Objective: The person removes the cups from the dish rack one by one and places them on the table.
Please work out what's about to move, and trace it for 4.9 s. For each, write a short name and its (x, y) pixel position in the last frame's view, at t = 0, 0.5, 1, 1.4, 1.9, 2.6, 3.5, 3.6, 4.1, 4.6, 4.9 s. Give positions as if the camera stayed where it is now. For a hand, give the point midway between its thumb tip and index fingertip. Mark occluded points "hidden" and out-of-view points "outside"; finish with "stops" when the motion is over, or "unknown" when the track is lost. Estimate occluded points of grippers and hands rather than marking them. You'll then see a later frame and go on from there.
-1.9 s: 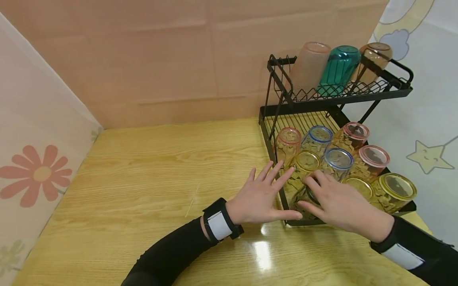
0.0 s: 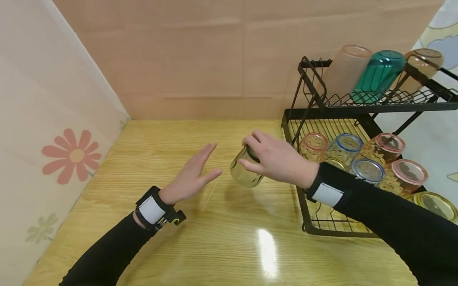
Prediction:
smoky gray glass cup: (247, 168) (211, 150) (202, 134) (203, 136) (196, 158) (165, 144) (145, 143) stops
left hand: (221, 156) (186, 137) (185, 129) (190, 128) (188, 146) (156, 132) (140, 134) (139, 134) (132, 129) (143, 117) (167, 115)
right hand: (246, 155) (220, 134) (214, 126) (211, 128) (220, 155) (273, 172) (302, 160) (305, 161) (330, 163) (349, 172) (360, 180)

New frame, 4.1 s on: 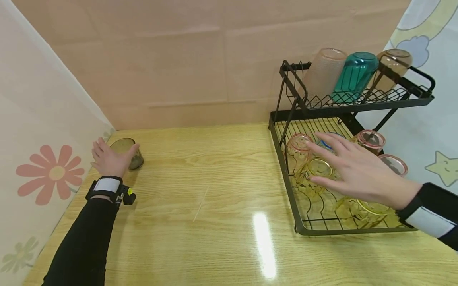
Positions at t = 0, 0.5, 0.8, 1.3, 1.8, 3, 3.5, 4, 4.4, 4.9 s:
yellow glass cup: (364, 210) (364, 210) (364, 210) (364, 210) (360, 206) (366, 195) (352, 177) (301, 163) (275, 153) (265, 149)
left hand: (117, 140) (128, 127) (153, 124) (193, 128) unknown
right hand: (315, 162) (333, 170) (344, 177) (353, 191) (352, 195) (362, 182) (354, 161) (307, 144) (292, 134) (282, 135)

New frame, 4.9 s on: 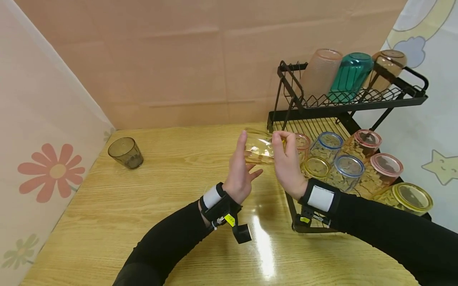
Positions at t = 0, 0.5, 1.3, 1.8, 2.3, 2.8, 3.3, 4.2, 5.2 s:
yellow glass cup: (261, 147) (249, 151) (201, 158) (180, 153) (162, 147) (158, 148) stops
yellow glass cup: (405, 201) (405, 201) (405, 201) (405, 201) (405, 201) (405, 201) (405, 201) (405, 201) (389, 201)
left hand: (253, 135) (242, 137) (197, 144) (181, 141) (163, 136) (159, 138) (161, 136) (187, 126) (251, 142)
right hand: (279, 134) (261, 142) (276, 180) (308, 175) (340, 173) (361, 172) (382, 172) (403, 178) (397, 191)

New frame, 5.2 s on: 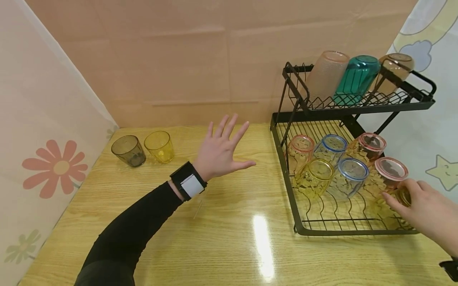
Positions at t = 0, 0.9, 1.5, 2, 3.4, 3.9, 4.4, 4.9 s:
yellow glass cup: (399, 205) (405, 197) (365, 170) (303, 152) (233, 151) (208, 149) (195, 147) (191, 145)
right hand: (402, 196) (419, 180) (377, 153) (321, 134) (250, 153) (258, 174) (280, 171) (301, 167)

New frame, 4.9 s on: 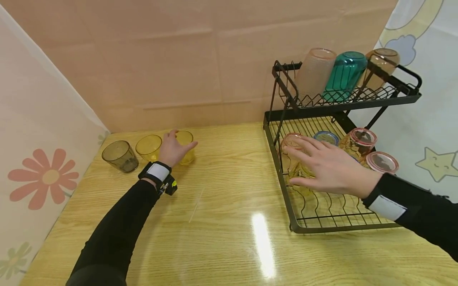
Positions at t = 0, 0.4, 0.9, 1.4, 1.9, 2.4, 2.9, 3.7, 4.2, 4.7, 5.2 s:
yellow glass cup: (306, 177) (306, 177) (306, 177) (306, 177) (306, 177) (309, 176) (308, 173) (282, 154) (259, 149) (251, 148) (242, 148)
left hand: (188, 136) (186, 135) (197, 131) (233, 134) (267, 150) unknown
right hand: (293, 165) (304, 160) (309, 161) (309, 164) (305, 169) (301, 170) (300, 166) (295, 134) (276, 133) (262, 134) (262, 153)

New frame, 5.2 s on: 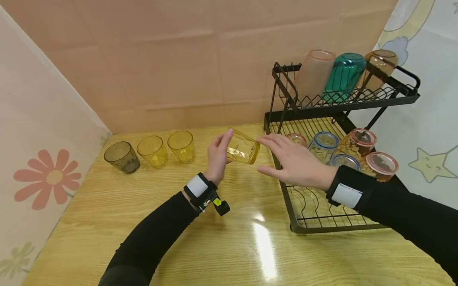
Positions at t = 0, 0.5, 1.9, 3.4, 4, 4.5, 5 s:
yellow glass cup: (242, 148) (228, 152) (213, 145) stops
clear blue glass cup: (343, 165) (343, 165) (343, 165) (343, 165) (333, 174) (333, 173) (315, 160)
left hand: (234, 132) (233, 138) (220, 134) (275, 145) (297, 162) (312, 167) (296, 148)
right hand: (262, 154) (277, 169) (323, 162) (336, 169) (330, 169) (333, 165) (324, 147)

